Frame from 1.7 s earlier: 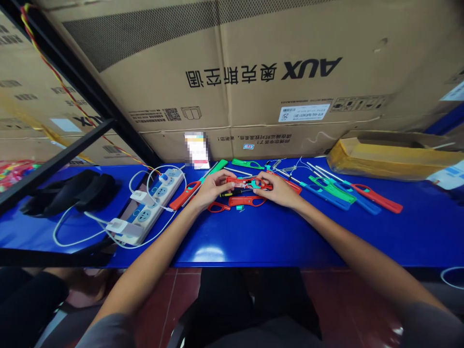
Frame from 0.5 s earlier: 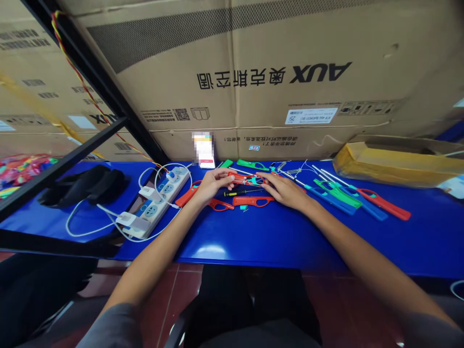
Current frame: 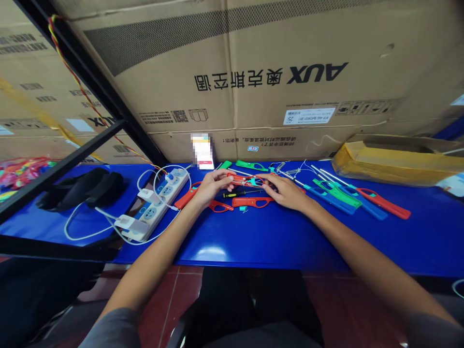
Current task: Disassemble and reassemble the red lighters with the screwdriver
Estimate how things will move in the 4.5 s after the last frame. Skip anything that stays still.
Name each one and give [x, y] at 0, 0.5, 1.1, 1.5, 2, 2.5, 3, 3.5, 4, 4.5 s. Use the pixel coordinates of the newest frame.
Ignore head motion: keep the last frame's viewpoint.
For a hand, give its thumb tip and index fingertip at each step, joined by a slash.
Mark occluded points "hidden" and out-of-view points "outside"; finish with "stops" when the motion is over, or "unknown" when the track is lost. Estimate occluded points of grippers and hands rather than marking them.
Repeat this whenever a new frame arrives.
left hand: [235, 179]/[236, 176] [239, 183]/[237, 176] [239, 186]/[241, 186] [238, 181]/[239, 179] [236, 184]/[238, 185] [237, 190]/[240, 185] [237, 190]/[240, 186] [225, 180]/[231, 180] [228, 182]/[231, 180] [222, 184]/[234, 182]
right hand: [264, 186]/[254, 177] [264, 187]/[255, 177] [263, 188]/[254, 181] [265, 186]/[258, 187] [264, 189]/[258, 190] [266, 189]/[262, 190] [266, 189]/[261, 191] [261, 190]/[255, 181] [260, 192]/[254, 183] [259, 190]/[254, 187]

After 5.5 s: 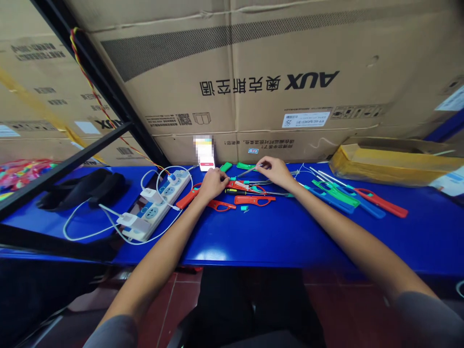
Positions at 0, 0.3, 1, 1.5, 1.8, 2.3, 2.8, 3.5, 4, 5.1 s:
metal lighter tube with teal collar: [251, 171] [256, 170] [256, 172] [250, 173] [249, 177] [249, 179] [249, 180] [251, 181] [252, 168] [253, 168]
left hand: [229, 177]/[228, 181] [229, 175]/[228, 179] [231, 172]/[225, 175] [237, 176]/[238, 173] [234, 176]/[239, 174] [234, 177]/[240, 175] [233, 177]/[241, 176] [235, 179]/[242, 176] [236, 176]/[240, 172] [234, 178]/[238, 174]
right hand: [257, 167]/[257, 168] [260, 159]/[264, 161] [259, 157]/[261, 161] [248, 177]/[243, 175] [249, 178]/[246, 177] [248, 180]/[245, 180] [248, 181]/[245, 181] [247, 182]/[245, 183] [252, 171]/[251, 172] [260, 159]/[262, 162]

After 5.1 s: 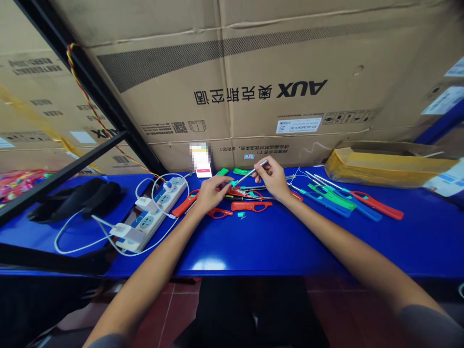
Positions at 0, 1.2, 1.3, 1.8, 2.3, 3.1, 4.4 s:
left hand: [230, 184]/[233, 181] [229, 183]/[233, 180] [229, 183]/[233, 180] [229, 184]/[232, 181] [229, 184]/[231, 181] [231, 189]/[234, 185] [233, 196]/[236, 191]

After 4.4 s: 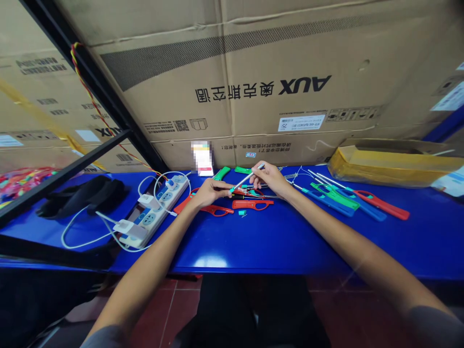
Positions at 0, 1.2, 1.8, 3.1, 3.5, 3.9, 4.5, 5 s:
left hand: [234, 194]/[237, 190] [231, 178]/[234, 179] [229, 181]/[233, 177] [222, 178]/[222, 179] [225, 180]/[226, 183] [237, 194]/[238, 191] [239, 193]/[241, 189] [240, 190]/[242, 186]
right hand: [249, 168]/[254, 171] [246, 184]/[244, 183] [248, 179]/[235, 171] [253, 178]/[244, 172] [248, 185]/[240, 179] [247, 186]/[246, 187] [248, 193]/[248, 192] [249, 190]/[249, 191]

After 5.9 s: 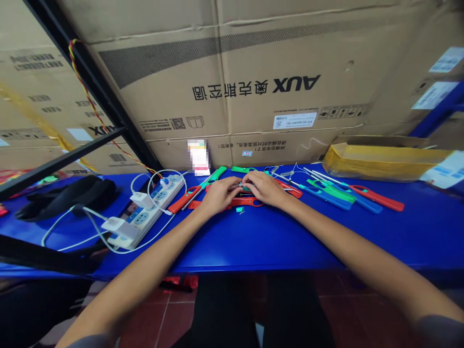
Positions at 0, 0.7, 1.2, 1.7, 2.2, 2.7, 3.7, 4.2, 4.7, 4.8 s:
open red lighter body with teal trigger: [240, 189] [240, 190] [240, 190] [239, 189] [240, 189] [241, 189] [241, 190] [240, 186] [235, 193] [237, 199]
right hand: [245, 184]/[243, 187] [245, 185]/[242, 187] [246, 183]/[244, 186] [245, 185]/[242, 189] [245, 186]/[242, 189] [253, 194]/[252, 189] [257, 194]/[257, 195] [257, 186]/[255, 187] [247, 181]/[240, 182] [245, 184]/[236, 184]

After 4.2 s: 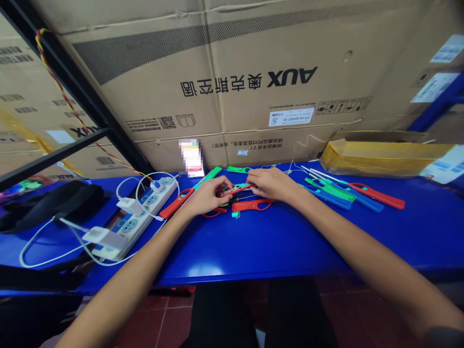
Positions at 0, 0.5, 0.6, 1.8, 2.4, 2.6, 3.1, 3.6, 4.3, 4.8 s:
open red lighter body with teal trigger: [236, 189] [230, 196] [233, 203] [241, 187] [251, 185] [249, 186] [249, 189] [248, 189] [245, 189] [244, 191]
metal lighter tube with teal collar: hidden hidden hidden [212, 176] [232, 176] [229, 179] [229, 179] hidden hidden hidden
right hand: [254, 187]/[252, 189] [243, 183]/[236, 184] [241, 186]/[231, 187] [249, 191]/[238, 185] [260, 187]/[248, 181] [260, 189]/[248, 181] [261, 192]/[249, 185] [259, 192]/[247, 186] [253, 192]/[241, 187] [252, 194]/[239, 187]

